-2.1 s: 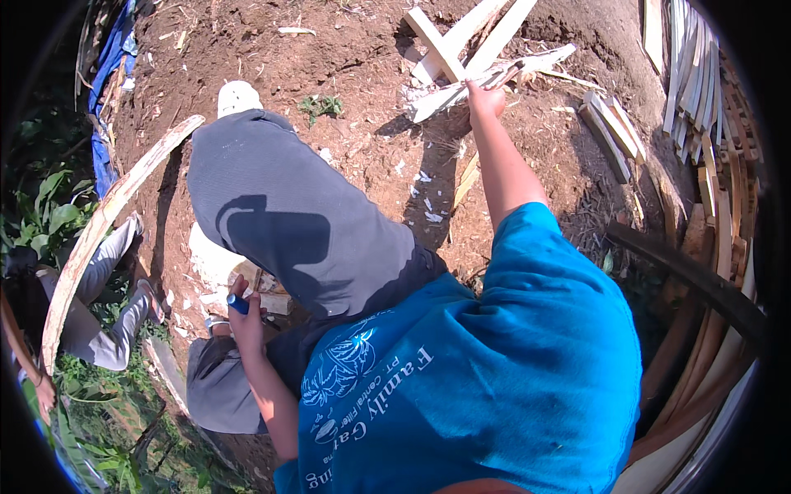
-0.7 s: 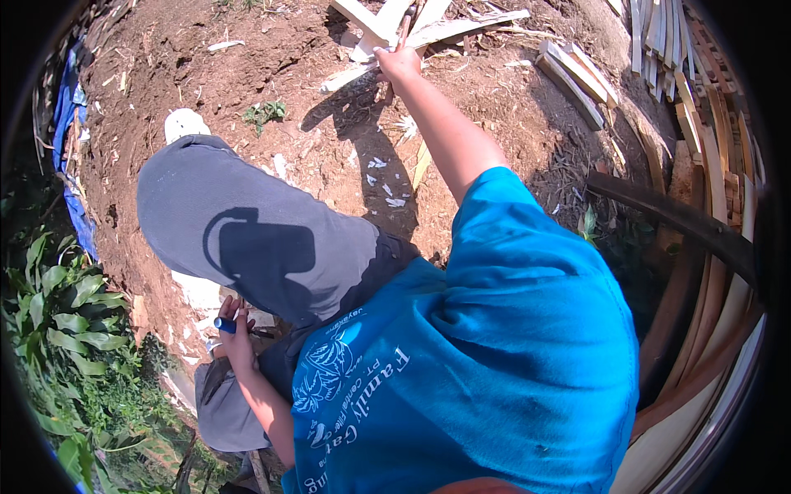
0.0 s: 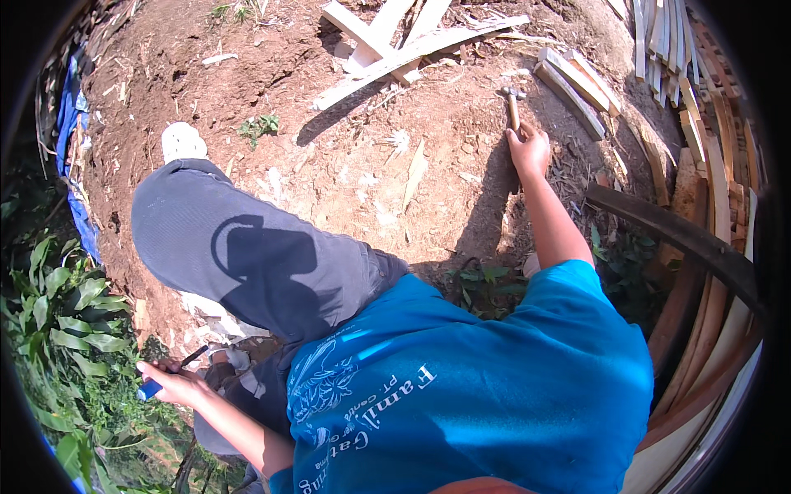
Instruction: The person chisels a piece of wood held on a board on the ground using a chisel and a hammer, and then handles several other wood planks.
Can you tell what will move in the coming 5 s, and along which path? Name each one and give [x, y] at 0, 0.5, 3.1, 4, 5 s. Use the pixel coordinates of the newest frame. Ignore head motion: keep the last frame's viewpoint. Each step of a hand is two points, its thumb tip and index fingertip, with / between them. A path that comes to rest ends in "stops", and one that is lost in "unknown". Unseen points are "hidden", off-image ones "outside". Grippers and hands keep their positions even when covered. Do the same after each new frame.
blue-handled chisel: [163, 378] hidden [89, 440] [230, 299] [209, 332]
wooden-handled hammer: [514, 117] [520, 142] stops
short saw-marked wood piece: [571, 100] [562, 80] [559, 85] outside [138, 316]
left hand: [137, 363]/[152, 367] outside [63, 403]/[48, 387] [237, 290]/[227, 314] [212, 323]/[211, 333]
right hand: [511, 129]/[520, 124] [559, 84]/[562, 70] [556, 51]/[557, 49] unknown

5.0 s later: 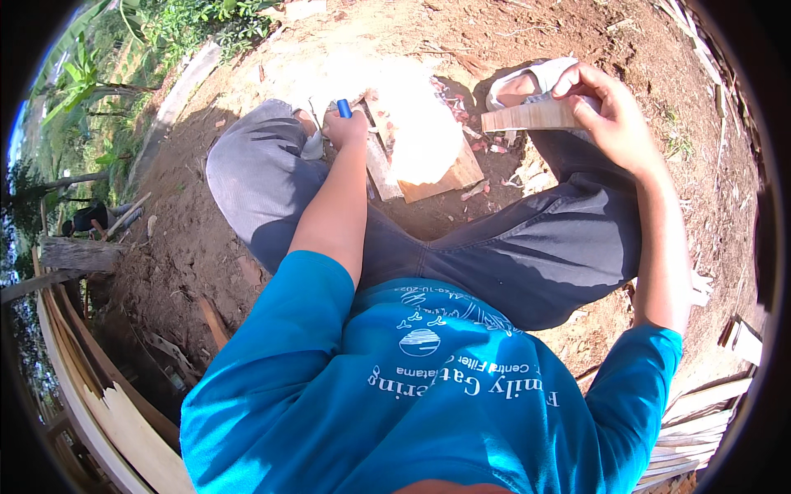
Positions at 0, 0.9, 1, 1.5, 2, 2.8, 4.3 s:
blue-handled chisel: [345, 111] [331, 80] [330, 79] [458, 23] [486, 46] [509, 60] [460, 67]
short saw-marked wood piece: [538, 116] [519, 106] [510, 107] [477, 86] [460, 116] [459, 105] [461, 143]
short flat pale plank: hidden [314, 48] [314, 48] [314, 48] [314, 48] hidden [411, 124]
left hand: [359, 114]/[340, 112] [338, 88]/[315, 79] [336, 85]/[316, 78] outside/[478, 3] [491, 1]/[506, 33] [330, 63]/[327, 66] [376, 139]/[356, 132]
right hand: [574, 104]/[563, 96] [592, 90]/[590, 86] [582, 85]/[577, 79] [526, 65]/[509, 57] [490, 91]/[494, 86] [493, 91]/[493, 87] [468, 98]/[472, 97]

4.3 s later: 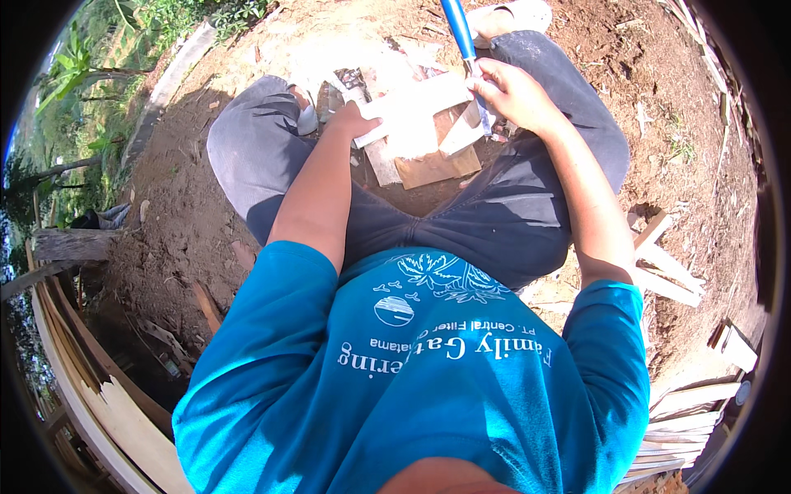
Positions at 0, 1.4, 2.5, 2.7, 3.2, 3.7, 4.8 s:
blue-handled chisel: [467, 52] [522, 106] [510, 100] [516, 92] [509, 84] [509, 79] [511, 77]
short saw-marked wood piece: [465, 128] [495, 93] [494, 105] [498, 103] [491, 98] [491, 90] [497, 89]
short flat pale plank: [412, 106] [412, 135] [426, 130] [425, 134] [425, 143] stops
left hand: [376, 119]/[356, 112] [384, 138]/[383, 118] [401, 157]/[407, 109] [411, 153]/[413, 108] [414, 162]/[415, 120] [426, 177]/[415, 120] [416, 157]/[401, 142]
right hand: [474, 84]/[478, 82] [511, 47]/[517, 53] [520, 55]/[521, 59] [532, 47]/[534, 49] [525, 39]/[530, 38] [540, 36]/[539, 40] [536, 36]/[537, 36]

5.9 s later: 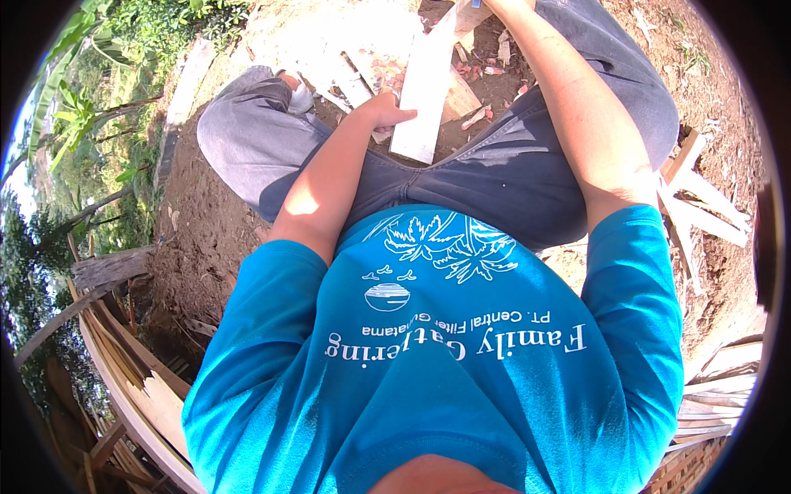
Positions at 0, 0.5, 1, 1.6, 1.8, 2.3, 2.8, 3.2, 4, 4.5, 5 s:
short saw-marked wood piece: [465, 20] [466, 20] [462, 20] [465, 20] [467, 20] [456, 22] [442, 23] [438, 25] [407, 17] stops
left hand: [416, 113]/[398, 121] [415, 111]/[396, 116] [415, 111]/[396, 115] [416, 112]/[397, 114] [415, 110]/[397, 108] [415, 111]/[396, 108] [413, 111]/[395, 109] [416, 95]/[393, 78] [413, 7]/[412, 1] [407, 11]/[397, 2] [407, 18]/[390, 12]

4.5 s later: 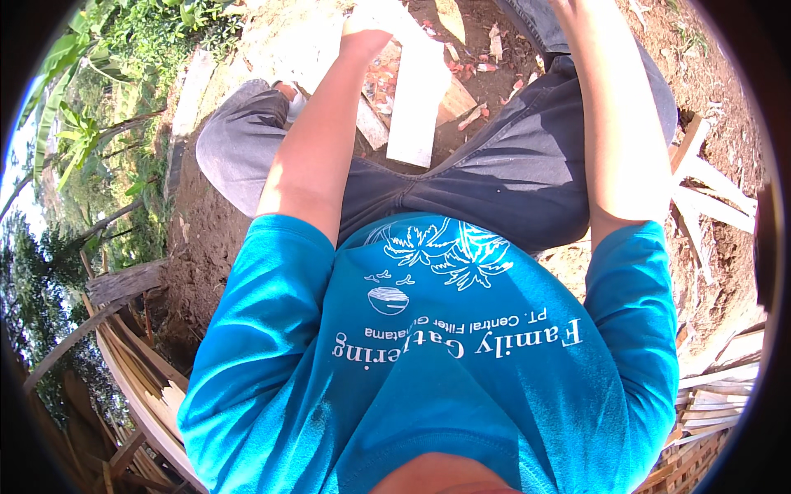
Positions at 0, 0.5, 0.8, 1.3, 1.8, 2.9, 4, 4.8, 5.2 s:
blue-handled chisel: hidden hidden hidden outside [507, 22] [487, 38] [480, 47] stops
short saw-marked wood piece: [393, 21] [394, 20] [376, 24] [337, 66] [319, 82] [332, 83] [371, 84] [376, 77] [373, 75]
left hand: [393, 14]/[382, 5] [394, 21]/[378, 16] [372, 27]/[365, 34] [308, 60]/[327, 56] [316, 64]/[331, 59] [324, 73]/[331, 69] [378, 78]/[363, 75] [391, 88]/[369, 77] [412, 101]/[409, 78]

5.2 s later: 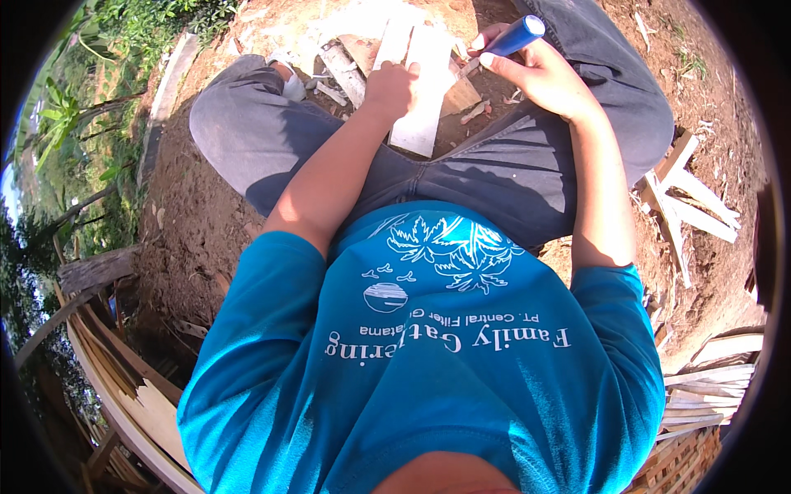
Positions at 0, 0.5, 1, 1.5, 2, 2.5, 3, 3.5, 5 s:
blue-handled chisel: [502, 44] [503, 42] [535, 20] [528, 22] [521, 17] [552, 33] [729, 185] [682, 251] [692, 188]
short saw-marked wood piece: [392, 52] [392, 52] [374, 59] [380, 64] [370, 102] [360, 53] [354, 42] [351, 46] [339, 8]
short flat pale plank: [423, 89] [429, 85] [403, 52] [403, 49] [449, 19] [495, 17] [730, 130] [664, 177] hidden
left hand: [415, 91]/[414, 68] [430, 97]/[414, 67] [402, 51]/[392, 39] [400, 48]/[397, 36] [429, 60]/[419, 24] [414, 49]/[409, 26] [386, 86]/[363, 66] [352, 44]/[352, 50] outside/[348, 2]
right hand: [485, 60]/[479, 47] [486, 57]/[478, 41] [520, 5]/[518, 11] [507, 14]/[507, 23] [470, 14]/[472, 3] [554, 11]/[548, 11] [751, 193]/[744, 183] [689, 242]/[683, 236] [681, 158]/[696, 172]

